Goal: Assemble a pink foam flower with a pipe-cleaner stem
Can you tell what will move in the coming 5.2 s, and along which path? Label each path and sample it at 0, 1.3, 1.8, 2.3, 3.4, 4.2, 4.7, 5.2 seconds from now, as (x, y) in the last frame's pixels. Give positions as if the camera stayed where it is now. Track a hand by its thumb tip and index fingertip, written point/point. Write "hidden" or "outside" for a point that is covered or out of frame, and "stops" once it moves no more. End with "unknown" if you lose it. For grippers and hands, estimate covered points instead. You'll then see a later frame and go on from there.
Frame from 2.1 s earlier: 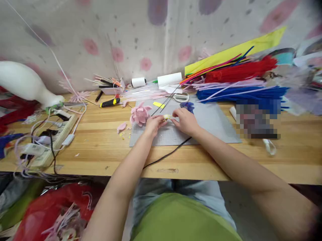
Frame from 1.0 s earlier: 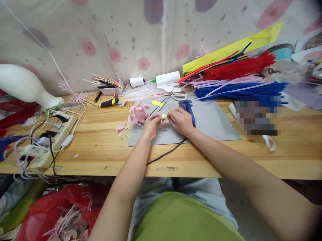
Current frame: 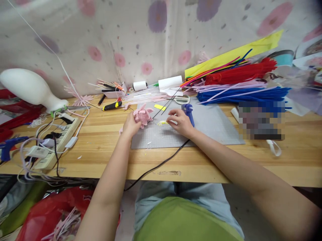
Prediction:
pink flower on wire stem: (143, 116) (145, 114) (147, 115) (148, 115) (127, 111) (132, 116) (145, 114) (157, 104)
small yellow stamen piece: (163, 123) (148, 118) (149, 118) (149, 117) (126, 111) (131, 114) (145, 115) (156, 105)
left hand: (141, 119)/(137, 113) (144, 117)/(140, 112) (150, 122)/(143, 114) (151, 120)/(143, 114) (132, 109)/(126, 109) (146, 83)/(139, 80) (153, 89)/(150, 82) (154, 102)/(146, 98)
right hand: (168, 120)/(167, 123) (152, 118)/(151, 118) (152, 117)/(151, 117) (153, 116)/(152, 115) (160, 115)/(166, 122) (158, 116)/(160, 113) (149, 113)/(154, 106) (155, 104)/(158, 102)

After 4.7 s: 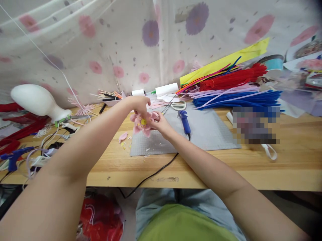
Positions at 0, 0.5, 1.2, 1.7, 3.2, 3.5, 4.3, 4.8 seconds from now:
pink flower on wire stem: (143, 123) (154, 112) (159, 116) (157, 118) stops
small yellow stamen piece: (143, 123) (154, 113) (159, 117) (157, 119) stops
left hand: (150, 98)/(147, 92) (151, 111)/(143, 107) (147, 113)/(146, 110) (153, 122)/(151, 121) (149, 123)/(146, 121) (156, 121)/(150, 116) (159, 120)/(153, 115) (158, 121)/(153, 115)
right hand: (146, 122)/(151, 115) (152, 112)/(156, 110) (159, 117)/(166, 109) (156, 119)/(166, 112) (156, 119)/(165, 114) stops

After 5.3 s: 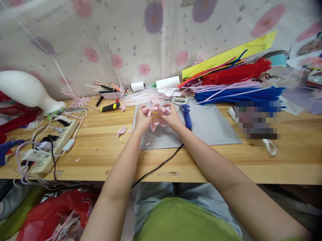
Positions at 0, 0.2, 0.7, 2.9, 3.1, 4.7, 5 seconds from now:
pink flower on wire stem: (155, 115) (155, 115) (157, 118) (120, 118) (125, 115) (133, 110) (140, 122)
left hand: (154, 115)/(147, 109) (153, 115)/(146, 110) (156, 119)/(149, 109) (121, 116)/(126, 116) (126, 114)/(129, 114) (123, 113)/(131, 108) (112, 112)/(114, 110)
right hand: (157, 115)/(164, 107) (156, 115)/(164, 108) (158, 117)/(162, 106) (130, 112)/(127, 110) (135, 110)/(135, 110) (142, 110)/(145, 111) (141, 113)/(142, 115)

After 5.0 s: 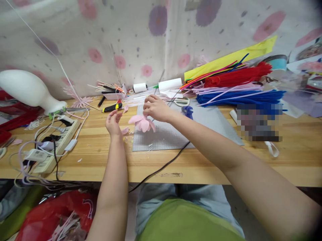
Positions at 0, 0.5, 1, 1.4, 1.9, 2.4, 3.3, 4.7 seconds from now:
pink flower on wire stem: (143, 123) (148, 124) (144, 119) (152, 125) (151, 124) (150, 123) (148, 121) (149, 120)
small yellow stamen piece: hidden hidden (144, 119) (153, 125) (152, 123) (151, 122) (148, 120) (149, 119)
left hand: (116, 112)/(118, 110) (149, 120)/(147, 116) (142, 114)/(146, 113) (139, 119)/(134, 115) (145, 126)/(148, 127) (147, 126)/(147, 127) (144, 121)/(144, 124) (146, 119)/(143, 124)
right hand: (144, 114)/(145, 115) (142, 113)/(141, 114) (155, 111)/(155, 99) (155, 120)/(154, 117) (156, 120)/(157, 115) (152, 126)/(150, 124) (152, 122)/(152, 121) (151, 123)/(151, 123)

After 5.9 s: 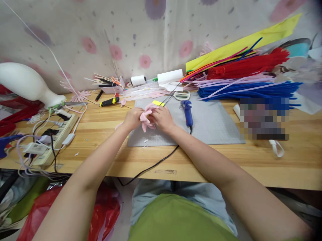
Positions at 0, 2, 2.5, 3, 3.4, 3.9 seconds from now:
pink flower on wire stem: (148, 117) hidden (141, 115) (143, 120) (143, 122) (143, 124)
small yellow stamen piece: hidden hidden (141, 115) (143, 120) (144, 122) hidden
right hand: (148, 118)/(147, 115) (158, 109)/(157, 110) (158, 115)/(155, 113) (153, 116)/(152, 116) (148, 120)/(144, 116) (148, 121)/(146, 119)

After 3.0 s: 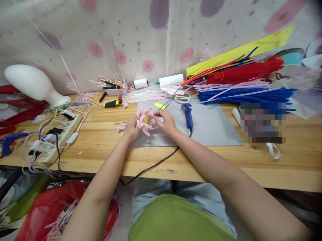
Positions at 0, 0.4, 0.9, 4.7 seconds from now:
pink flower on wire stem: (145, 120) (145, 123) (145, 125) (146, 109)
small yellow stamen piece: (145, 120) (146, 123) hidden (146, 109)
left hand: (141, 122)/(144, 121) (140, 120)/(143, 124) (142, 121)/(142, 126) (139, 111)/(143, 114)
right hand: (155, 117)/(154, 117) (150, 121)/(147, 117) (150, 122)/(148, 120) (162, 109)/(161, 107)

